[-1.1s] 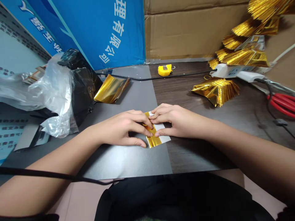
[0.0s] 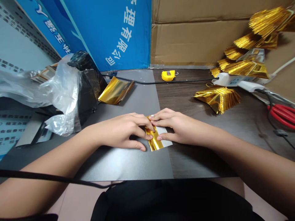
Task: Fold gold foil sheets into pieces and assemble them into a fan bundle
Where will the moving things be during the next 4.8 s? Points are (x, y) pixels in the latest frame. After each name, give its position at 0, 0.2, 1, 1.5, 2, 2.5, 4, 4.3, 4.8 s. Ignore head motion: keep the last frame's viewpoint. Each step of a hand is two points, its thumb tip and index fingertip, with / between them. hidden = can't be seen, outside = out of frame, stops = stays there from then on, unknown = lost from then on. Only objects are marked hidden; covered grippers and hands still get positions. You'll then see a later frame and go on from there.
gold foil sheet with white backing: (158, 133) (157, 133) (157, 133) (156, 133) (156, 133) (156, 133) hidden (153, 127) (156, 123)
left hand: (146, 152)/(152, 143) (141, 145)/(148, 138) (148, 159)/(143, 144) (150, 179)/(143, 163) (149, 150)/(150, 147) (142, 122)/(133, 124) (145, 114)/(146, 115) (136, 105)/(153, 111) (154, 121)/(143, 122)

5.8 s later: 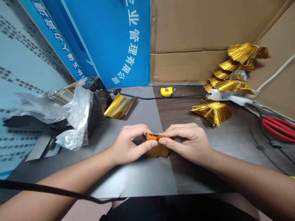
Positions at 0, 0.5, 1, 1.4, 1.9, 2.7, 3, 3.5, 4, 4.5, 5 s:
gold foil sheet with white backing: (158, 144) (158, 145) (156, 145) (158, 146) (157, 146) (157, 147) (157, 147) (157, 147) (157, 148) stops
left hand: (157, 143)/(152, 144) (158, 143)/(151, 141) (157, 141)/(150, 139) (158, 142)/(151, 139) (157, 140)/(150, 140) (155, 137)/(151, 139) (155, 137)/(150, 140) (155, 137)/(151, 140) (155, 136)/(150, 139) (154, 136)/(147, 142) (154, 133)/(147, 142)

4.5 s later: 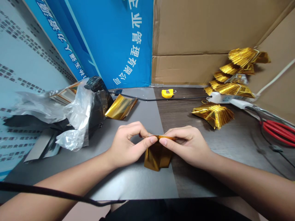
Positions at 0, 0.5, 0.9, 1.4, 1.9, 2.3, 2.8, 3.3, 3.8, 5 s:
gold foil sheet with white backing: (159, 152) (160, 152) (160, 152) (160, 147) (160, 145) (161, 139) (162, 136) (156, 129) (157, 135) (153, 137)
left hand: (155, 138)/(148, 144) (155, 135)/(148, 144) (158, 137)/(150, 143) (158, 136)/(146, 142) (161, 138)/(147, 145) (162, 143)/(156, 147) (161, 141)/(154, 145) (150, 131)/(148, 133) (142, 138)/(149, 139) (144, 141)/(145, 142)
right hand: (160, 139)/(160, 146) (159, 139)/(161, 146) (160, 137)/(162, 146) (161, 132)/(162, 140) (161, 128)/(162, 135) (162, 125)/(163, 130) (162, 124)/(162, 129) (166, 128)/(166, 128) (172, 133)/(165, 139) (159, 144)/(153, 144)

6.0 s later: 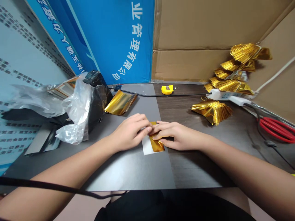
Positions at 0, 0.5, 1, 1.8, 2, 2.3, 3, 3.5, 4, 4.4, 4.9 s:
gold foil sheet with white backing: (153, 139) (153, 147) stops
left hand: (151, 129)/(152, 132) (147, 131)/(151, 130) (145, 134)/(143, 133) (143, 135)/(145, 135) (145, 135)/(146, 136) (142, 139)/(149, 136) (140, 141)/(147, 141) (138, 143)/(148, 142) (140, 143)/(145, 139) (139, 143)/(145, 141) (137, 142)/(145, 143)
right hand: (160, 141)/(153, 143) (159, 147)/(156, 152) (160, 147)/(154, 153) (159, 147)/(151, 144) (158, 146)/(151, 142) (158, 144)/(154, 142) (158, 141)/(149, 139) (157, 142)/(148, 142) (157, 142)/(151, 150) (158, 142)/(149, 150) (158, 143)/(149, 148)

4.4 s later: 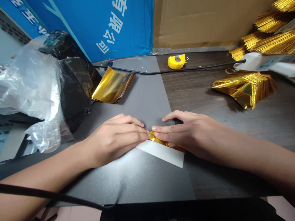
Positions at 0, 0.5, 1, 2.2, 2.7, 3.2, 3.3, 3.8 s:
left hand: (141, 141)/(150, 139) (138, 143)/(149, 141) (140, 144)/(150, 144) (140, 146)/(151, 145) stops
right hand: (168, 139)/(156, 149) (169, 140)/(155, 147) (170, 140)/(155, 147) (168, 138)/(156, 145) (169, 141)/(159, 136) (171, 136)/(158, 133) stops

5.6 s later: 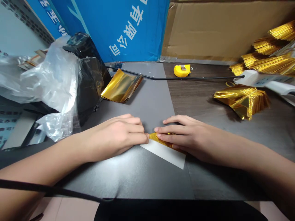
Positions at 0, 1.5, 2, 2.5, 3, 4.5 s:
gold foil sheet with white backing: (164, 149) (154, 131) (155, 129) (155, 130) (151, 129) (156, 139)
right hand: (172, 144)/(154, 140) (166, 141)/(161, 142) (164, 135)/(170, 141) (161, 138)/(168, 139) (159, 138)/(156, 138) (160, 157)/(162, 159)

